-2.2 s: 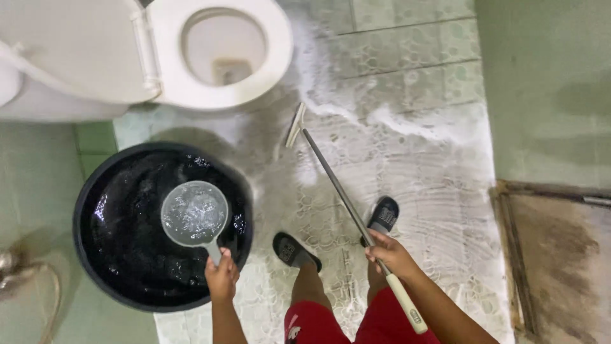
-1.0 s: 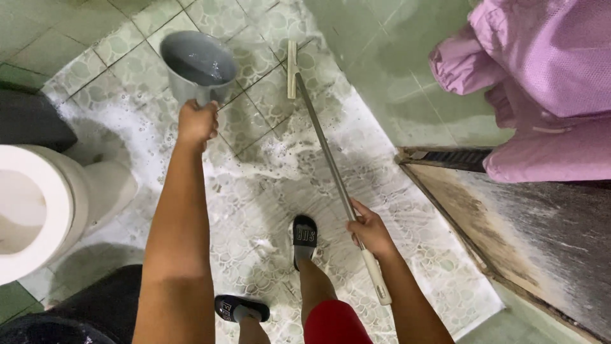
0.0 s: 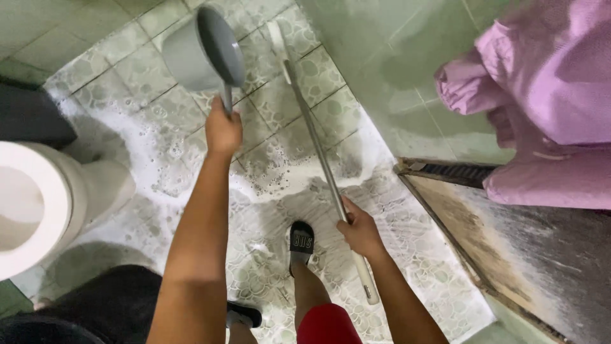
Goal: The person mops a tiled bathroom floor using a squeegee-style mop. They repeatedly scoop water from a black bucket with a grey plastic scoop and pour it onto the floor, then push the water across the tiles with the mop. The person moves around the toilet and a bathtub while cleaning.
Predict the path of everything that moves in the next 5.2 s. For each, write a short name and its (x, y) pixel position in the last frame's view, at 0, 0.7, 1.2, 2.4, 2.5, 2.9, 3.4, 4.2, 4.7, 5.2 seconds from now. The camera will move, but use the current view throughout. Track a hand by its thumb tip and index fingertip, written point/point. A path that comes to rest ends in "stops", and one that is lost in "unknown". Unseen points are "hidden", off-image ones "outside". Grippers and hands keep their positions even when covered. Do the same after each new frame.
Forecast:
grey plastic water scoop: (204, 54) (62, 282) outside (175, 251) (204, 209) (237, 139) (296, 177) (197, 136) (46, 337) outside
long-handled squeegee mop: (324, 162) (224, 254) (164, 326) (265, 249) (288, 234) (338, 208) (342, 214) (312, 214) (201, 294) (171, 315)
left hand: (232, 111)/(224, 100) (113, 306)/(111, 302) outside (197, 296)/(199, 296) (217, 238)/(219, 249) (242, 184)/(246, 178) (283, 200)/(286, 206) (215, 192)/(212, 183) outside outside
right hand: (341, 227)/(341, 200) (247, 296)/(247, 269) outside/(185, 333) (288, 309)/(285, 272) (307, 292)/(305, 259) (346, 266)/(349, 235) (352, 272)/(352, 243) (328, 266)/(325, 233) (225, 328)/(222, 300) outside/(193, 322)

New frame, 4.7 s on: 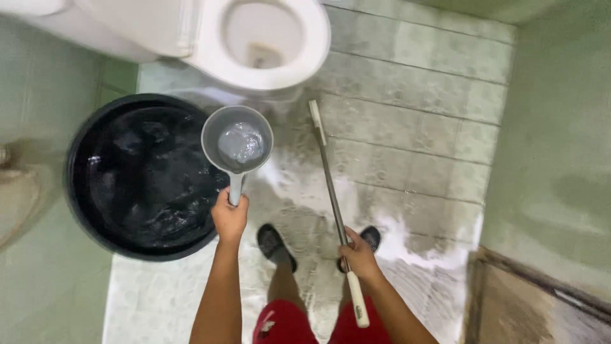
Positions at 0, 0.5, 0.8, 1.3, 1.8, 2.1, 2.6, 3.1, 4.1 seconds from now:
grey plastic water scoop: (237, 140) (144, 194) (180, 187) (193, 190) (252, 174) (385, 144) (426, 54) (471, 122) (428, 78)
long-handled squeegee mop: (337, 210) (302, 206) (298, 208) (322, 206) (388, 213) (448, 190) (460, 173) (457, 189) (438, 177)
left hand: (244, 197)/(236, 190) (182, 222)/(171, 223) (201, 212)/(196, 216) (199, 212)/(193, 220) (258, 214)/(250, 214) (375, 180)/(373, 174) (419, 79)/(398, 74) (450, 146)/(444, 143) (426, 108)/(411, 108)
right hand: (343, 250)/(345, 228) (304, 247)/(309, 224) (300, 249)/(306, 231) (322, 233)/(330, 223) (390, 247)/(392, 230) (453, 233)/(452, 214) (463, 216)/(460, 198) (460, 225)/(456, 212) (446, 215)/(440, 198)

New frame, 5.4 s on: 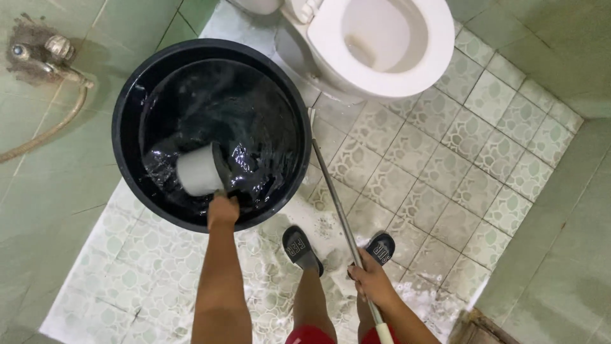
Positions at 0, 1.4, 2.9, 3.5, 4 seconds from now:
grey plastic water scoop: (203, 170) (396, 158) (465, 148) (536, 131) (495, 164)
long-handled squeegee mop: (346, 227) (487, 258) (500, 269) (518, 290) (521, 266)
left hand: (228, 204)/(217, 200) (393, 166)/(393, 170) (457, 181)/(452, 171) (519, 165)/(506, 151) (488, 192)/(474, 185)
right hand: (352, 269)/(351, 249) (492, 299)/(482, 282) (500, 301)/(491, 292) (516, 311)/(508, 300) (520, 292)/(508, 283)

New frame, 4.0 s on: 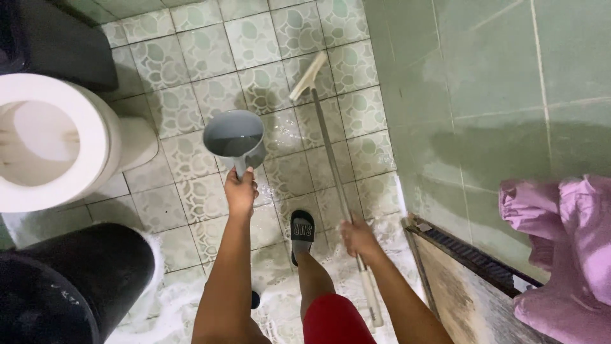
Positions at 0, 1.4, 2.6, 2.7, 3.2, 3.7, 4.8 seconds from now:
grey plastic water scoop: (235, 139) (171, 176) (67, 183) (72, 184) (9, 247) (69, 294) (78, 97)
long-handled squeegee mop: (341, 193) (358, 153) (320, 112) (295, 106) (188, 184) (183, 205) (232, 188)
left hand: (248, 169)/(242, 166) (195, 211)/(191, 208) (102, 236)/(97, 219) (104, 238)/(99, 222) (79, 274)/(58, 269) (91, 295)/(97, 299) (105, 171)/(101, 162)
right hand: (345, 223)/(345, 215) (354, 177)/(362, 170) (316, 144)/(323, 140) (294, 139)/(298, 130) (192, 202)/(196, 186) (181, 227)/(202, 206) (230, 207)/(241, 197)

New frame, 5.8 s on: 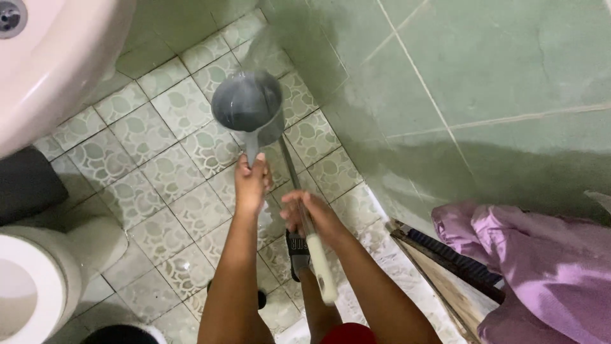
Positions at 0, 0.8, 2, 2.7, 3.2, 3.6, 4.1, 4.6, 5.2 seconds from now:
grey plastic water scoop: (248, 107) (262, 98) (258, 104) (243, 209) (215, 157) (239, 9) (224, 129) (220, 147) (152, 230)
long-handled squeegee mop: (297, 186) (294, 173) (297, 173) (284, 217) (314, 139) (300, 46) (349, 59) (350, 143) (296, 198)
left hand: (259, 153)/(259, 159) (274, 185)/(262, 168) unknown
right hand: (305, 193)/(285, 194) (278, 151)/(282, 149) (277, 153)/(280, 150) (274, 249)/(272, 245) (334, 129)/(302, 126) (313, 31)/(294, 46) (346, 51)/(330, 62) (352, 129)/(345, 139) (294, 208)/(297, 188)

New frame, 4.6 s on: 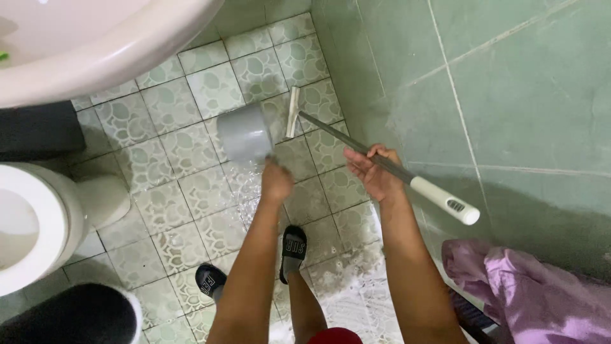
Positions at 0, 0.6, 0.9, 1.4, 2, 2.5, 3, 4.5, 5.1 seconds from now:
grey plastic water scoop: (245, 134) (165, 198) (74, 299) outside outside outside (212, 184) (130, 256) (93, 292)
long-handled squeegee mop: (375, 159) (307, 199) (239, 227) (145, 274) (159, 284) (195, 275) (294, 247) (205, 203) (249, 187)
left hand: (282, 172)/(278, 170) (202, 218)/(202, 223) (126, 299)/(126, 302) outside outside outside (229, 207)/(233, 218) (164, 286)/(162, 278) (121, 323)/(122, 316)
right hand: (381, 146)/(371, 154) (303, 209)/(310, 190) (237, 248)/(247, 221) (141, 290)/(155, 263) (155, 289)/(160, 282) (200, 287)/(201, 288) (291, 258)/(293, 257) (212, 220)/(218, 200) (247, 208)/(256, 195)

